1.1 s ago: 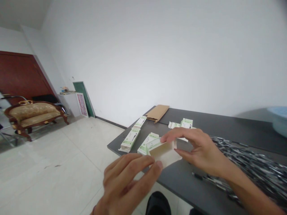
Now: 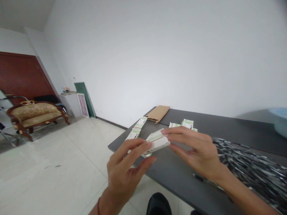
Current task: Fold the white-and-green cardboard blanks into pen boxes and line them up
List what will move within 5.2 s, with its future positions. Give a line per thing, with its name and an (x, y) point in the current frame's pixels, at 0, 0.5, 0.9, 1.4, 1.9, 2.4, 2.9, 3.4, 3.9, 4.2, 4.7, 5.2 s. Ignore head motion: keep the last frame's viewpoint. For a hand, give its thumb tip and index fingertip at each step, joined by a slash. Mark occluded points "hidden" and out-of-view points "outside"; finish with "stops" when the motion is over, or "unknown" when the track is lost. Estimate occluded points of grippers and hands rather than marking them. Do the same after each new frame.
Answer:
white-and-green pen box: (156, 142) (156, 137) (156, 132) (156, 132) (158, 135) (159, 130) (158, 128) (157, 125) (155, 128) (152, 129) (155, 131) (156, 131)
left hand: (150, 152)/(152, 145) (148, 151)/(152, 143) (149, 152)/(155, 148) (147, 150)/(154, 145) (148, 147)/(152, 144) (149, 150)/(156, 147) (146, 149)/(155, 149) (145, 150)/(153, 149) (149, 150)/(149, 150) (150, 150)/(150, 150) (152, 151)/(157, 151) (149, 152)/(155, 152)
right hand: (170, 144)/(165, 140) (171, 144)/(164, 140) (172, 143)/(165, 142) (171, 144)/(164, 144) (171, 143)/(163, 137) (174, 144)/(163, 146) (174, 144)/(165, 148) (172, 154)/(162, 147) (169, 153)/(163, 147) (167, 151)/(163, 143) (166, 150)/(163, 145) (166, 153)/(161, 151)

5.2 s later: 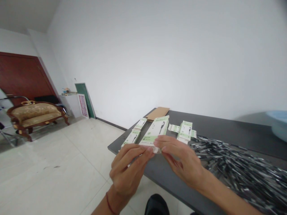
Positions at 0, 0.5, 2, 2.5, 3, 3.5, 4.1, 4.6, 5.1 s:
white-and-green pen box: (155, 133) (156, 133) (169, 133) (157, 133) (154, 130) (155, 131) (154, 129) (158, 132) (155, 135)
left hand: (148, 153)/(153, 152) (152, 151)/(155, 153) (152, 149)/(152, 140) (156, 153)/(152, 134) (151, 151)/(148, 132) (152, 151)/(150, 134) (150, 149)/(146, 135) (155, 163)/(141, 133) (152, 157)/(148, 138)
right hand: (164, 154)/(159, 151) (164, 151)/(159, 149) (167, 155)/(176, 160) (160, 164)/(163, 144) (161, 153)/(157, 137) (160, 156)/(158, 137) (166, 143)/(168, 120) (163, 138)/(160, 134) (157, 143)/(157, 135)

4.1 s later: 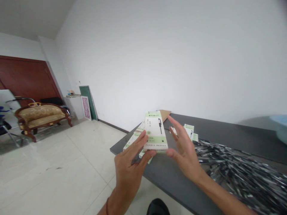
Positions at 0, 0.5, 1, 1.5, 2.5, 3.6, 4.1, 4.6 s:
white-and-green pen box: (155, 131) (159, 134) (156, 137) (157, 139) (157, 140) (161, 158) stops
left hand: (151, 151)/(148, 137) (156, 165)/(143, 135) (154, 159)/(150, 141) (161, 165)/(151, 138) (156, 159)/(149, 141) (144, 154)/(149, 144) (145, 158)/(150, 145) (145, 157)/(151, 145)
right hand: (167, 145)/(169, 123) (164, 140)/(161, 137) (158, 145)/(158, 137) (160, 141)/(160, 140) (160, 142)/(159, 141) (166, 184)/(162, 147) unknown

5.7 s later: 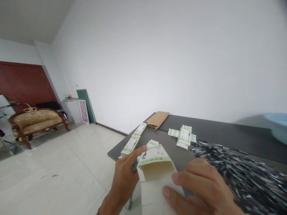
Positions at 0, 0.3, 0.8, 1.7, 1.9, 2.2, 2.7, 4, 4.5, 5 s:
white-and-green pen box: (156, 164) (156, 164) (158, 164) (156, 163) (159, 155) (165, 154) (162, 158) (158, 170) (158, 170) (153, 156)
left hand: (142, 162)/(147, 148) (143, 163)/(146, 148) (142, 162)/(147, 148) (137, 161)/(145, 150) (143, 161)/(146, 150) (155, 169)/(155, 156) (155, 174)/(148, 147) (155, 164)/(151, 143) (155, 164)/(150, 143) (156, 167)/(149, 146)
right hand: (174, 186)/(169, 194) (174, 183)/(169, 193) (175, 186)/(165, 192) (175, 176)/(170, 185) (180, 159)/(174, 159) (170, 132)/(171, 132) (167, 133)/(167, 135) (164, 141)/(166, 144) (165, 139)/(166, 141) (159, 151)/(163, 132)

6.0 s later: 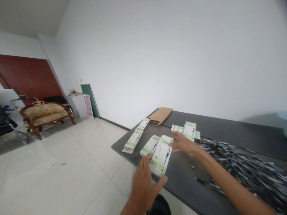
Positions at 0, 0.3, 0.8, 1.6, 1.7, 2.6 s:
white-and-green pen box: (161, 156) (164, 151) (163, 151) (159, 146) stops
white-and-green pen box: (150, 146) (150, 146) (152, 146) (147, 141) stops
left hand: (161, 176)/(152, 156) (152, 169)/(153, 160) (141, 165)/(148, 154) (144, 153)/(149, 148) (144, 153)/(148, 148) (141, 156)/(146, 148)
right hand: (168, 144)/(170, 132) (169, 142)/(174, 130) (164, 158)/(163, 142) (156, 161)/(155, 146) (156, 159)/(155, 148) (157, 154)/(155, 149)

